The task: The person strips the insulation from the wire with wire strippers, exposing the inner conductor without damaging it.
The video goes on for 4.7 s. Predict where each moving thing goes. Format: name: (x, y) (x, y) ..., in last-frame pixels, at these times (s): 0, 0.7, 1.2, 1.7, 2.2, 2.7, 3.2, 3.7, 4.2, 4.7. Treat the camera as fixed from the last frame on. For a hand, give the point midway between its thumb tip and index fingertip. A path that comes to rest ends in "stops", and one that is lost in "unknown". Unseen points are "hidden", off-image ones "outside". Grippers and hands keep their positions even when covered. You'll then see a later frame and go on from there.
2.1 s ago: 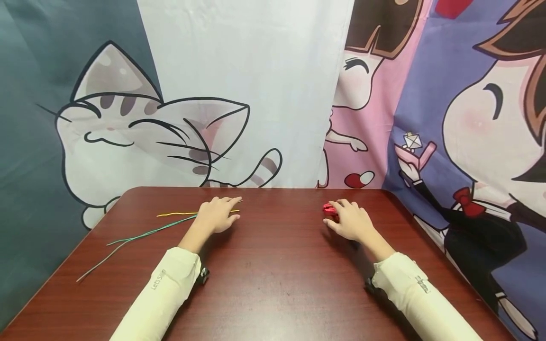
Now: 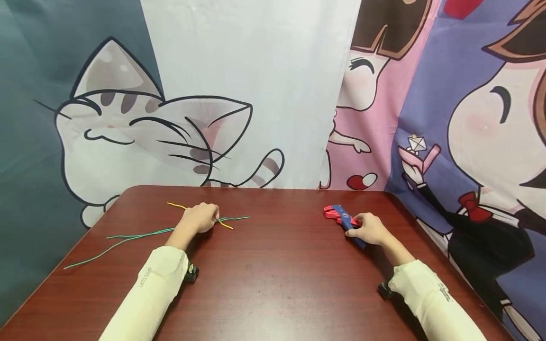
red and blue wire stripper: (346, 222) (340, 222) (339, 219) (340, 221) (337, 229) hidden hidden hidden (330, 211) (324, 216)
green wire: (141, 236) (153, 235) (170, 214) (192, 217) (203, 220) (202, 221) (200, 224) (200, 225) (206, 231) (208, 230)
green wire: (171, 230) (173, 232) (197, 244) (181, 257) (181, 257) (181, 257) (181, 257) (181, 257) hidden hidden
left hand: (211, 220) (218, 215) (234, 204) (258, 204) (270, 205) (270, 207) (269, 207) (267, 207) (269, 206) (271, 204)
right hand: (349, 227) (343, 226) (335, 224) (325, 228) (314, 239) (316, 216) (315, 225) (313, 221) (311, 233) (307, 240)

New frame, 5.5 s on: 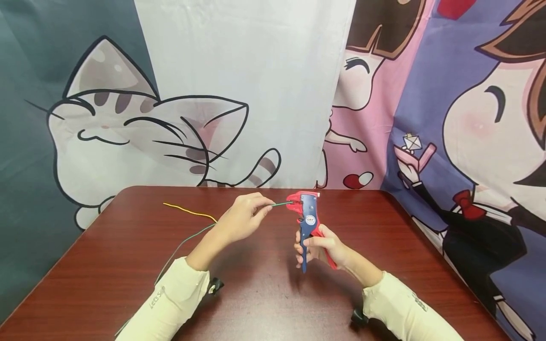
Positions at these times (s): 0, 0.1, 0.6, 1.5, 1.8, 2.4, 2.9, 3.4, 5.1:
green wire: (208, 227) (209, 228) (209, 230) (210, 227) (211, 224) (210, 225) (211, 227) (208, 222) (198, 216)
left hand: (272, 208) (272, 208) (274, 209) (275, 210) (278, 210) (275, 211) (277, 211) (273, 210) (259, 207)

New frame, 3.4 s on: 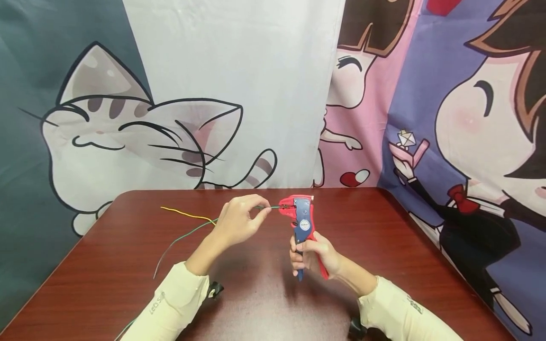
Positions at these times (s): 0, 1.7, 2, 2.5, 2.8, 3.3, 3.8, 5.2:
red and blue wire stripper: (305, 230) hidden (346, 213) (335, 217) (334, 215) (329, 219) (325, 220) (316, 227)
green wire: (205, 224) (195, 219) (184, 217) (186, 216) (187, 217) (188, 218) (191, 221) (201, 247)
left hand: (269, 211) (255, 208) (241, 206) (245, 205) (245, 205) (247, 207) (247, 216) (255, 249)

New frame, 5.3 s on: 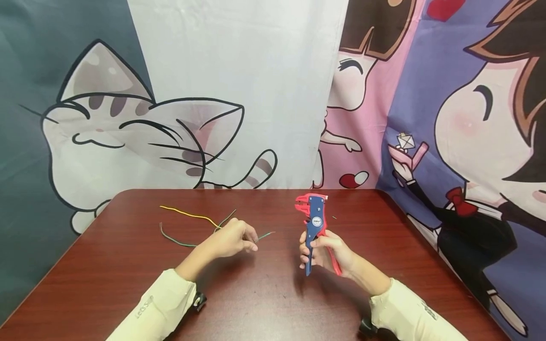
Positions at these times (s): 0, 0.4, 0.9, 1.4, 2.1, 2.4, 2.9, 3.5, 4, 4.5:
red and blue wire stripper: (316, 227) (312, 229) (313, 229) (312, 230) (312, 232) (312, 234) (311, 235) stops
green wire: (203, 248) (204, 255) (212, 258) (212, 258) (212, 258) (212, 258) (212, 258) (212, 258) (212, 249) (200, 269)
green wire: (224, 222) (224, 222) (224, 222) (224, 222) (197, 250) (197, 250) (198, 251) (197, 250) (197, 246) (191, 229)
left hand: (256, 249) (254, 258) (249, 252) (236, 221) (227, 218) (224, 221) (222, 224) (223, 225) (233, 217) (239, 202)
right hand: (307, 243) (304, 246) (304, 247) (304, 247) (303, 249) (302, 254) stops

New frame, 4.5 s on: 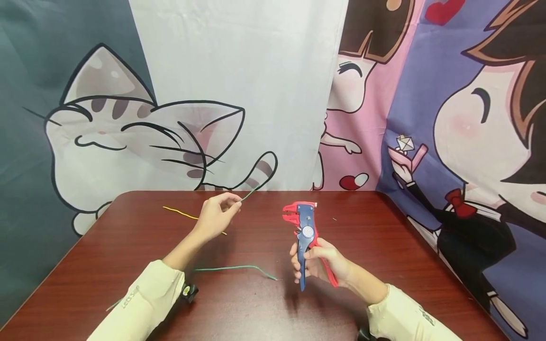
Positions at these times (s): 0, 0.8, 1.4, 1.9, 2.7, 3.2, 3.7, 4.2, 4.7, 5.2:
green wire: (192, 230) (197, 239) hidden hidden (212, 235) hidden (216, 233) (212, 221) hidden (203, 240)
left hand: (240, 204) (255, 213) (259, 220) (264, 221) stops

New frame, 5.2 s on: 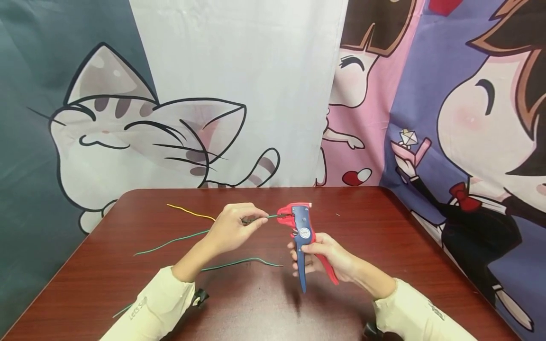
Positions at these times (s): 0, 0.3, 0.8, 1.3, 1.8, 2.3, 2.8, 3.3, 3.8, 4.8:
green wire: (206, 232) (209, 231) (214, 231) (218, 233) (215, 235) (208, 229) (207, 228) (208, 230) stops
right hand: (294, 249) (296, 253) (299, 253) (297, 260) (297, 256) (296, 252) (294, 255) (295, 259) (295, 255) (291, 261)

